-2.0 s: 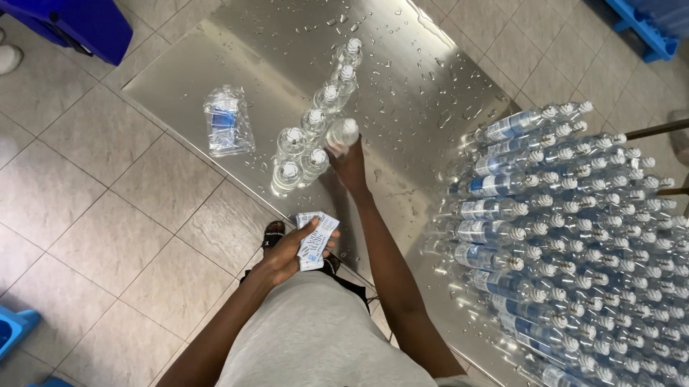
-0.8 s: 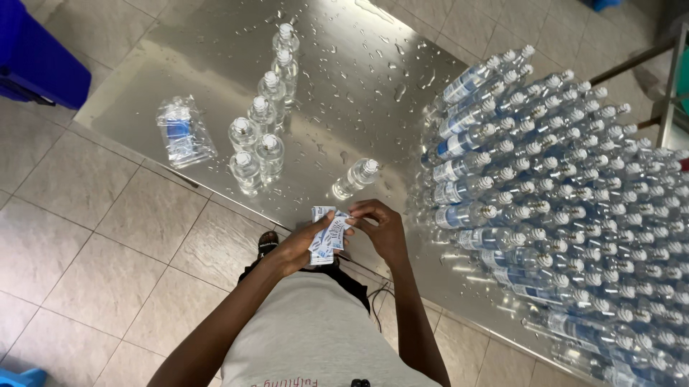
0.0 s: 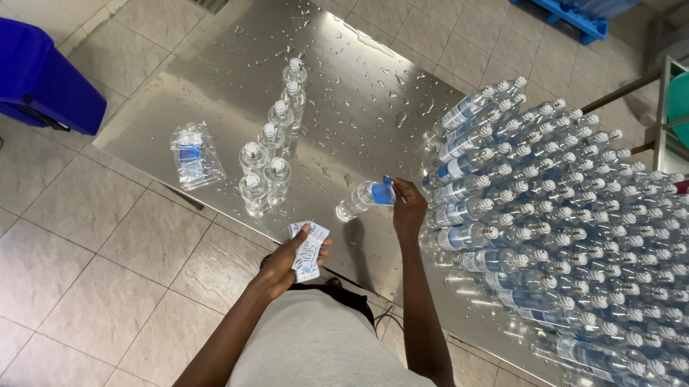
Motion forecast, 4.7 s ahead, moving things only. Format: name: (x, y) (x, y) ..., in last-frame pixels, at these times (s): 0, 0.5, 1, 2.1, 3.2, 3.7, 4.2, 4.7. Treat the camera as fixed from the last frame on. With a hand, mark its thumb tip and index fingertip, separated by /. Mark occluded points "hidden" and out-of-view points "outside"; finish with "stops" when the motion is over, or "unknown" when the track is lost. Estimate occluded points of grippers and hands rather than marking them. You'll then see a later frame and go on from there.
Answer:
stack of blue and white labels: (308, 250) (313, 247) (307, 243) (298, 233) (294, 235) (290, 237) (290, 243) (261, 199)
clear water bottle: (358, 200) (358, 200) (358, 200) (359, 197) (361, 200) (361, 200) (384, 181) (438, 164)
blue and white label sleeve: (380, 192) (378, 192) (375, 184) (364, 194) (357, 203) (356, 202) (377, 183) (431, 167)
left hand: (309, 232)/(322, 247) (315, 228)/(331, 242) (307, 224)/(324, 237) (301, 214)/(318, 233) (300, 217)/(314, 236) (295, 219)/(309, 235) (296, 228)/(311, 240) (263, 177)/(286, 190)
right hand: (394, 191)/(395, 182) (391, 191)/(394, 185) (391, 189)/(390, 184) (361, 211)/(382, 189) (339, 211)/(368, 193) (338, 211)/(362, 195) (375, 182)/(417, 169) (406, 165)/(461, 163)

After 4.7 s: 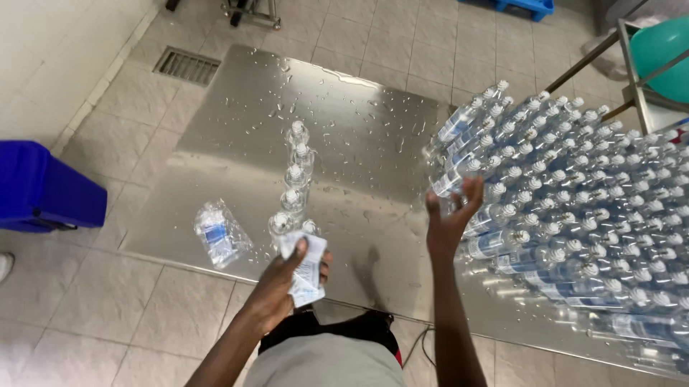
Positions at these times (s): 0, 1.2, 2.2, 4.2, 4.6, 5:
stack of blue and white labels: (306, 269) (322, 343) (318, 290) (283, 282) (318, 296) (350, 298)
left hand: (304, 249)/(324, 251) (306, 346)/(350, 309) (329, 277)/(341, 276) (316, 265)/(326, 273) (327, 282)/(335, 285) (361, 281)/(378, 297)
right hand: (431, 198)/(481, 183) (424, 312)/(384, 286) (355, 260)/(347, 243) unknown

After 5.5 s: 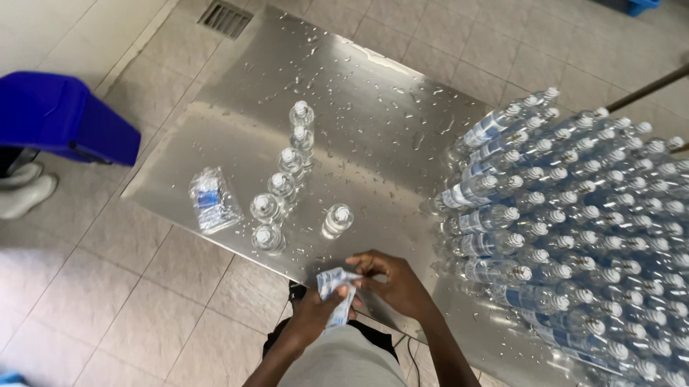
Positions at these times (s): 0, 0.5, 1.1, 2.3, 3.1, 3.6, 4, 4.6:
stack of blue and white labels: (336, 296) (329, 295) (287, 296) (264, 305) (276, 306) (285, 305) (253, 306) (303, 296)
clear water bottle: (337, 220) (337, 220) (337, 220) (341, 223) (343, 223) (460, 207) (465, 214) (465, 214)
clear water bottle: (267, 239) (267, 239) (267, 239) (267, 239) (267, 239) (267, 239) (273, 240) (368, 229)
blue and white label sleeve: (342, 281) (347, 284) (343, 218) (338, 225) (340, 227) (454, 207) (457, 217) (457, 217)
left hand: (347, 292)/(358, 292) (347, 295)/(348, 286) (303, 286)/(311, 291) (281, 294)/(290, 298) (291, 298)/(299, 299) (296, 292)/(307, 297) (253, 294)/(271, 277) (315, 293)/(327, 287)
right hand: (356, 288)/(353, 274) (353, 278)/(352, 267) (353, 213)/(352, 206) (334, 241)/(360, 206) (333, 234)/(364, 214) (440, 222)/(484, 226) (263, 256)/(288, 222) (369, 270)/(383, 260)

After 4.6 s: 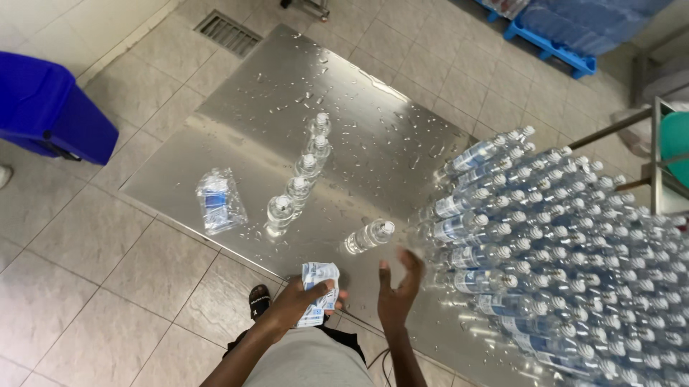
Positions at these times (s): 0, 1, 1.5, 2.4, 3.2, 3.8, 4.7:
stack of blue and white labels: (319, 290) (316, 290) (321, 290) (319, 297) (318, 297) (322, 287) (267, 284)
clear water bottle: (368, 236) (368, 236) (368, 236) (373, 231) (371, 234) (453, 248) (457, 247)
blue and white label sleeve: hidden (383, 226) (381, 231) (371, 232) (367, 236) (441, 249) (448, 248)
left hand: (333, 287)/(340, 283) (325, 270)/(337, 285) (329, 270)/(339, 284) (325, 276)/(334, 289) (323, 277)/(333, 289) (327, 281)/(338, 276) (278, 275)/(287, 275)
right hand: (378, 269)/(391, 260) (397, 222)/(398, 215) (397, 225)/(396, 220) (376, 249)/(391, 215) (361, 252)/(385, 223) (439, 243)/(482, 251) (274, 230)/(300, 210)

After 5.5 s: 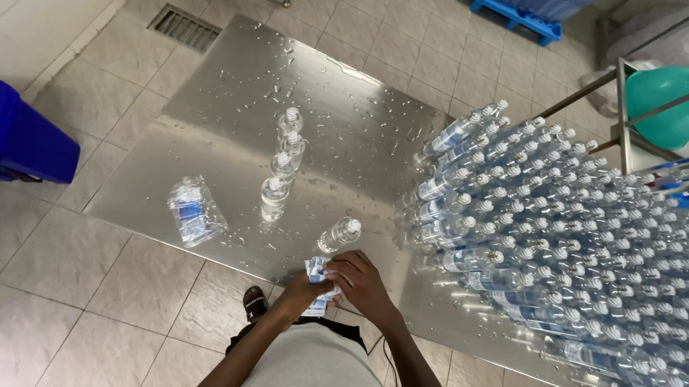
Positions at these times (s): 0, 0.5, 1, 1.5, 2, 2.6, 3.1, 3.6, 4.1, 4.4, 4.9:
stack of blue and white labels: (318, 286) (313, 282) (312, 277) (321, 250) (303, 259) (270, 285) (310, 283) (309, 284) (313, 283) (289, 283) (259, 273)
clear water bottle: (339, 235) (339, 235) (339, 235) (344, 234) (337, 236) (339, 236) (340, 237) (343, 236) (425, 243) (446, 245) (446, 245)
clear water bottle: (274, 195) (274, 195) (274, 195) (274, 195) (274, 195) (274, 195) (274, 195) (274, 195) (274, 195) (274, 195) (293, 206)
blue and white label sleeve: (322, 271) (340, 255) (347, 231) (343, 234) (332, 239) (333, 240) (334, 240) (335, 240) (410, 248) (420, 251) (438, 255)
left hand: (337, 287)/(341, 283) (309, 263)/(330, 270) (318, 261)/(326, 263) (330, 238)/(335, 231) (309, 249)/(317, 246) (272, 270)/(283, 268) (303, 262)/(333, 275) (300, 260)/(328, 274) (304, 258)/(330, 275) (277, 260)/(306, 272) (261, 265)/(280, 261)
right hand: (332, 280)/(328, 275) (354, 249)/(353, 242) (366, 231)/(362, 224) (357, 247)/(365, 225) (342, 254)/(362, 217) (334, 255)/(350, 222) (355, 266)/(361, 255) (333, 258)/(372, 223) (410, 249)/(438, 241) (391, 245)/(423, 238) (282, 217)/(308, 199)

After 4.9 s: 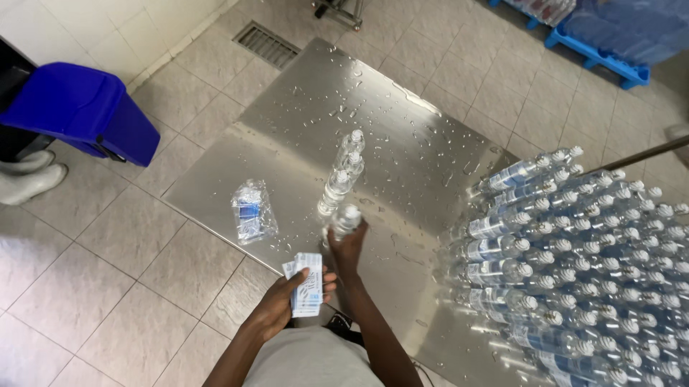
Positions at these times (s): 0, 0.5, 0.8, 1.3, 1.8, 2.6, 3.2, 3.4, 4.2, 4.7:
stack of blue and white labels: (306, 284) (365, 288) (382, 298) (390, 289) (427, 272) (375, 292) (354, 313) (351, 313) (299, 279) (317, 265)
clear water bottle: (343, 223) (439, 264) (439, 264) (439, 264) (450, 262) (434, 263) (433, 262) (442, 263) (473, 267) (473, 267)
clear water bottle: (337, 189) (337, 189) (337, 189) (337, 189) (337, 189) (337, 189) (337, 189) (337, 189) (335, 191) (385, 237)
blue and white label sleeve: hidden hidden (393, 289) (443, 271) (455, 262) (436, 264) (432, 265) (439, 266) (463, 267) (463, 267)
left hand: (309, 276)/(326, 275) (374, 285)/(381, 292) (396, 298)/(387, 311) (399, 268)/(410, 285) (435, 257)/(443, 268) (378, 271)/(387, 277) (351, 296)/(361, 297) (348, 296)/(359, 299) (300, 268)/(315, 269) (329, 262)/(337, 266)
right hand: (331, 232)/(359, 218) (409, 296)/(423, 289) (401, 294)/(397, 286) (457, 277)/(461, 268) (471, 273)/(472, 266) (428, 280)/(463, 252) (420, 277)/(455, 256) (434, 273)/(477, 261) (323, 213)/(357, 193) (370, 244)/(405, 242)

